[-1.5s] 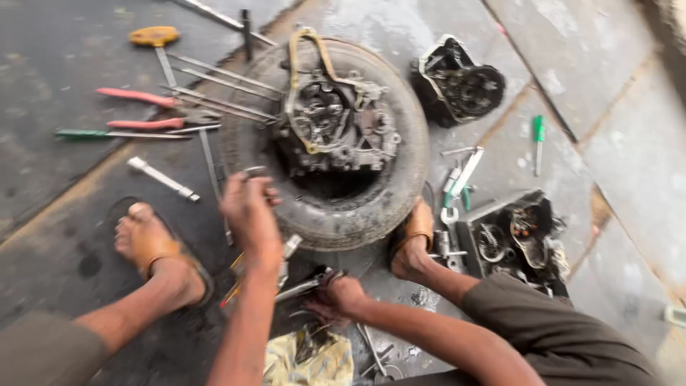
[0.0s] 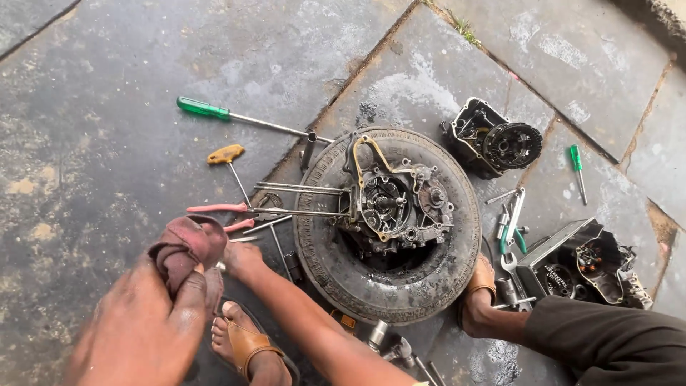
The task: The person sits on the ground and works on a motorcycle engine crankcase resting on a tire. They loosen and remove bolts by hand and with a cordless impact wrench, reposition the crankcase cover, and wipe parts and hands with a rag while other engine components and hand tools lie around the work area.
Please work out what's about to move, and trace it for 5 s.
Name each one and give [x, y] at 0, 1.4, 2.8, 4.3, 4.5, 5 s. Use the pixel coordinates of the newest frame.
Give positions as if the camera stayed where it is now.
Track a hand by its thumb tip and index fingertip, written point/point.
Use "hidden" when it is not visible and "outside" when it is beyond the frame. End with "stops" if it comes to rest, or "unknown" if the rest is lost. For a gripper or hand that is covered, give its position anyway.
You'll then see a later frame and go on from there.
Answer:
maroon cloth rag: [191, 252] [231, 229] stops
medium green-handled screwdriver: [249, 231] [441, 211] [454, 188] [439, 187] [439, 196] [427, 188]
left hand: [195, 274]/[168, 261] [343, 225]/[318, 164] [361, 203]/[335, 179] stops
right hand: [227, 261]/[224, 243] [452, 227]/[443, 216] [467, 193]/[457, 187] [453, 190]/[450, 188] [455, 190]/[460, 198] [452, 174]/[472, 184]

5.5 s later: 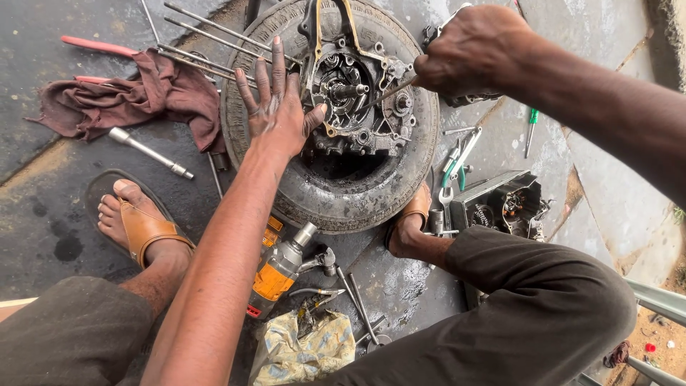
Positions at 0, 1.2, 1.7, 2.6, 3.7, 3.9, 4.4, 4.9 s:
medium green-handled screwdriver: [409, 83] [423, 85] [420, 88] [420, 86] [430, 68] [423, 70] [423, 88] [406, 107]
left hand: [325, 104]/[290, 72] [322, 102]/[290, 71] [352, 156]/[308, 65] [345, 143]/[315, 68] [348, 141]/[313, 62] [352, 144]/[307, 58] [352, 144]/[305, 55] [348, 139]/[298, 53]
right hand: [439, 70]/[465, 56] [449, 80]/[477, 82] [437, 93]/[470, 88] [440, 80]/[466, 93] [438, 29]/[426, 56] [442, 27]/[422, 56] [422, 53]/[414, 75] [404, 71]/[397, 96]

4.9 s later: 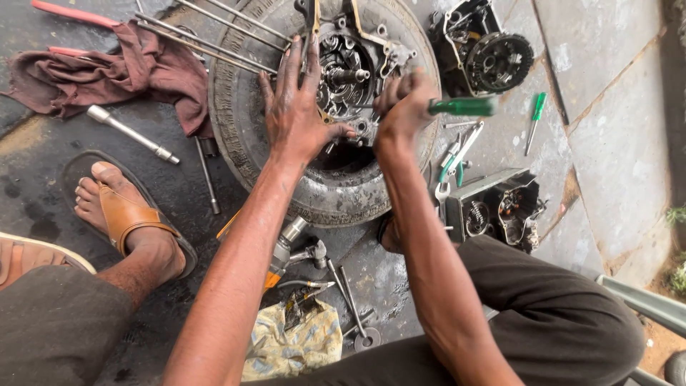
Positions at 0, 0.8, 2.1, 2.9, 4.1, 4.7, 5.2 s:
medium green-handled screwdriver: [420, 107] [445, 94] [407, 42] [393, 46] hidden [401, 215] [380, 249]
small dark metal sleeve: hidden [335, 149] [335, 149] [335, 149] [338, 150] [337, 148] [339, 164]
left hand: [355, 137]/[308, 42] [344, 131]/[321, 46] [344, 129]/[323, 47] [344, 117]/[324, 64] [331, 151]/[333, 157] [327, 150]/[330, 157] [324, 171]/[327, 172]
right hand: [420, 68]/[411, 95] [431, 54]/[429, 83] outside outside/[400, 13] unknown

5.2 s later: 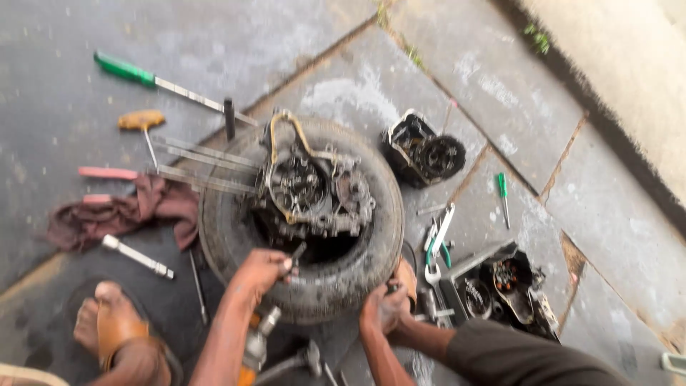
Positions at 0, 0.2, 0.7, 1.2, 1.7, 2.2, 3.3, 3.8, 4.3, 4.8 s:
maroon cloth rag: [129, 214] [129, 214] [129, 214] [129, 214] [129, 214] [129, 214] [129, 214] [129, 214] [118, 223] [146, 229]
medium green-handled screwdriver: [357, 330] [356, 344] [347, 340] [332, 333] stops
small dark metal sleeve: [298, 252] [303, 271] [299, 268] [295, 265] [305, 258] [379, 236] hidden hidden hidden hidden
left hand: [292, 263]/[296, 265] [294, 280]/[298, 275] [292, 278]/[299, 267] [288, 267]/[295, 250] [286, 253]/[290, 235] [285, 238]/[288, 229] [285, 240]/[284, 227] [196, 233]/[200, 234] [190, 241]/[190, 222] [144, 222]/[134, 213]
right hand: [382, 286]/[390, 288] [372, 319]/[391, 325] [312, 274]/[313, 266] [293, 265]/[301, 257] [302, 258]/[313, 253] [383, 232]/[380, 232] [455, 256]/[457, 255] [334, 287]/[339, 289] [319, 285]/[333, 280] [287, 265]/[287, 274]

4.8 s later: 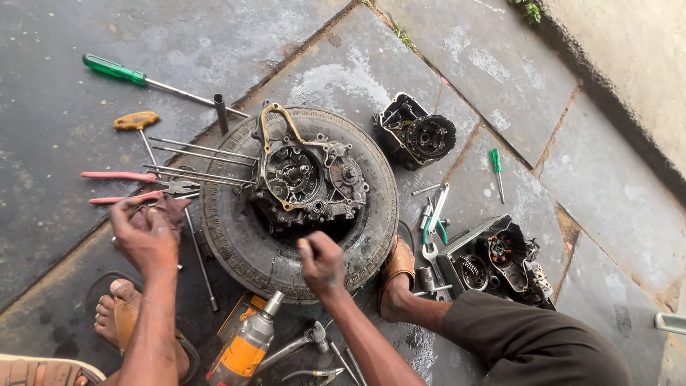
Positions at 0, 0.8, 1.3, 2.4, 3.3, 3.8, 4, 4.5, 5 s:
maroon cloth rag: [161, 218] [250, 227] [189, 250] [278, 223] [236, 252] [220, 256] [229, 270] [216, 262] [216, 262]
left hand: [157, 211]/[145, 203] [209, 236]/[213, 218] [178, 237]/[184, 228] [207, 248]/[205, 204] [218, 234]/[194, 224] [218, 229]/[225, 232] [224, 230]/[227, 229] [201, 250]/[192, 218] [191, 202]/[178, 166]
right hand: [303, 243]/[304, 252] [264, 198]/[250, 196] [197, 268]/[184, 246] [293, 196]/[258, 187] [255, 228]/[231, 222] [247, 246]/[233, 243] [282, 229]/[227, 265] [252, 254]/[257, 274] [378, 265]/[394, 255]

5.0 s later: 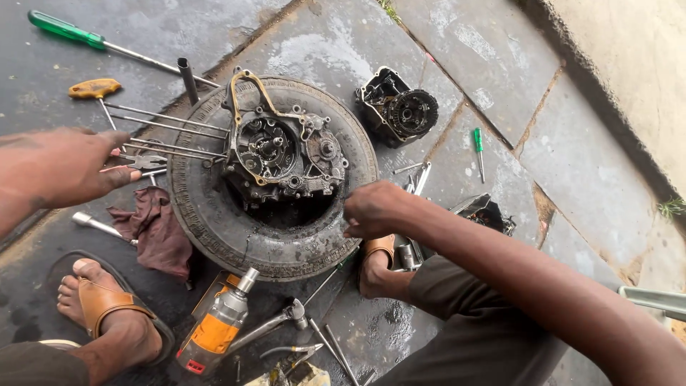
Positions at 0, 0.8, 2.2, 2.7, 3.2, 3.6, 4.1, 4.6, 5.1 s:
engine crankcase with long studs: [284, 150] [284, 150] [276, 149] [280, 157] [275, 158] [278, 155] [276, 167] [274, 160] [274, 152]
left hand: [136, 176]/[118, 136] [170, 160]/[160, 112] [257, 146]/[256, 143] [210, 151]/[219, 135] [225, 147]/[236, 133] [231, 152]/[244, 147] [248, 156]/[256, 145] [251, 139]/[250, 128] [263, 141]/[260, 122]
right hand: [344, 237]/[361, 227] [322, 189]/[321, 178] [316, 163]/[311, 155] [286, 137]/[262, 136] [295, 151]/[247, 142] [288, 133]/[268, 136] [277, 142]/[281, 145] [278, 143]/[277, 141] [266, 125]/[266, 131]

